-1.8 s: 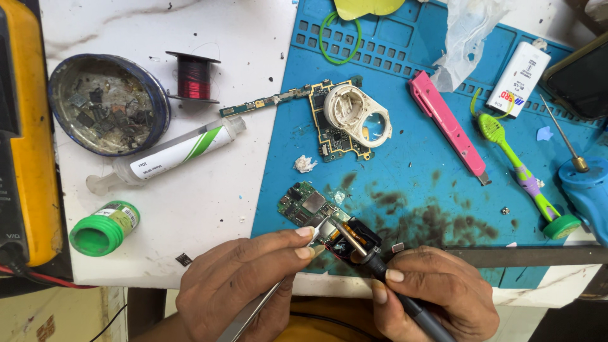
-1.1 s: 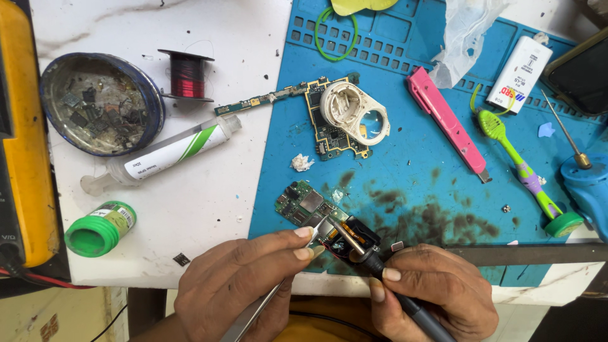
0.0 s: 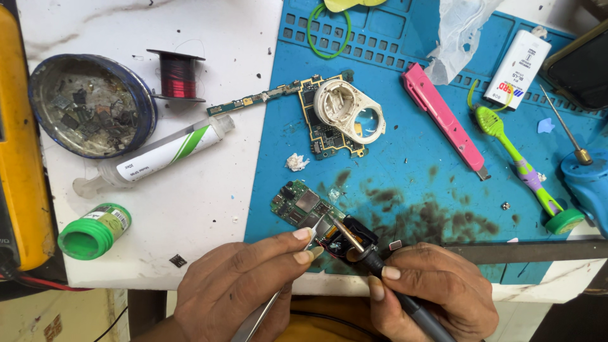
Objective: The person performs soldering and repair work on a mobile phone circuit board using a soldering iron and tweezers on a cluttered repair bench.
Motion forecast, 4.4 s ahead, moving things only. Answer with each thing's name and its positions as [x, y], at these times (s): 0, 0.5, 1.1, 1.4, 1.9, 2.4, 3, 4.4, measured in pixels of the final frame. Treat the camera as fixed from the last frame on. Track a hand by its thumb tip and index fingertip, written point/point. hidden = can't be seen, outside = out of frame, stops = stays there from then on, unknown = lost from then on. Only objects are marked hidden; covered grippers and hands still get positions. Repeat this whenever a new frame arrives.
dark-handled soldering iron: [389, 279] [390, 280] [389, 280] [391, 280] [402, 273] [404, 268] [405, 266] [418, 260]
metal tweezers: [268, 298] [271, 300] [275, 300] [277, 300] [282, 297] [287, 291] stops
left hand: [297, 272]/[300, 254] [296, 271]/[303, 255] [295, 262]/[306, 254] [296, 265]/[306, 256] [299, 269]/[301, 260] [295, 276]/[296, 263] stops
right hand: [374, 273]/[394, 268] [375, 274]/[394, 268] [375, 275]/[394, 268] [378, 274]/[397, 267] [391, 268]/[413, 263] [386, 272]/[409, 257] [391, 272]/[407, 259] [405, 272]/[406, 258]

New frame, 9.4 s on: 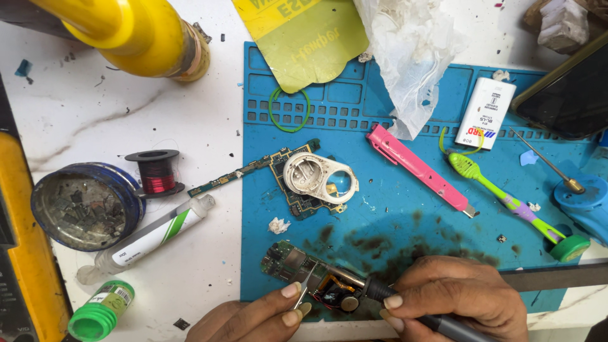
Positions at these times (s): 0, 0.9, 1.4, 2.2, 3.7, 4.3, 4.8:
dark-handled soldering iron: [403, 306] [402, 303] [402, 305] outside outside outside outside
metal tweezers: [284, 331] [283, 329] [284, 330] [184, 323] outside outside outside
green phone circuit board with black speaker housing: [313, 274] [313, 274] [313, 274] [321, 267] [334, 264] stops
left hand: [289, 317]/[287, 311] [288, 315]/[287, 310] [287, 316]/[288, 308] [246, 301]/[229, 277] [280, 336]/[268, 318] [299, 332]/[293, 326] [302, 328]/[296, 325]
right hand: [393, 313]/[392, 305] [392, 314]/[390, 303] [394, 314]/[391, 305] [336, 315]/[360, 300] [395, 320]/[415, 305] [376, 328]/[395, 327] [372, 331]/[393, 326]

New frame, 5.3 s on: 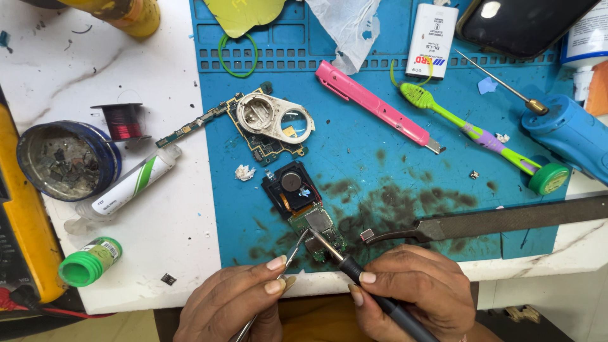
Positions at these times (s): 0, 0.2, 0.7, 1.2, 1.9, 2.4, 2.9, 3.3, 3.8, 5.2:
dark-handled soldering iron: [374, 293] [375, 293] [373, 294] [376, 295] [382, 298] [379, 296] [398, 302] outside [336, 261] [357, 305]
metal tweezers: [260, 308] [260, 308] [261, 308] [262, 310] [264, 312] [266, 311] [248, 320] [167, 326] outside [228, 340]
green phone circuit board with black speaker housing: [304, 212] [304, 212] [304, 212] [304, 212] [304, 212] [304, 212] [304, 212] [304, 212] [295, 213] [285, 251]
left hand: [282, 285]/[273, 279] [280, 282]/[272, 279] [278, 279]/[270, 282] [278, 281]/[268, 285] [280, 283]/[271, 290] [281, 283]/[271, 290] [281, 280]/[271, 282] [210, 310]/[184, 294] outside/[131, 336] [264, 293]/[250, 287]
right hand: [353, 284]/[370, 274] [355, 285]/[369, 274] [355, 289]/[363, 279] [355, 292]/[368, 280] [361, 290]/[376, 284] [360, 288]/[374, 280] [374, 290]/[387, 279] [308, 310]/[303, 314] [322, 243]/[268, 223] [334, 285]/[348, 280]

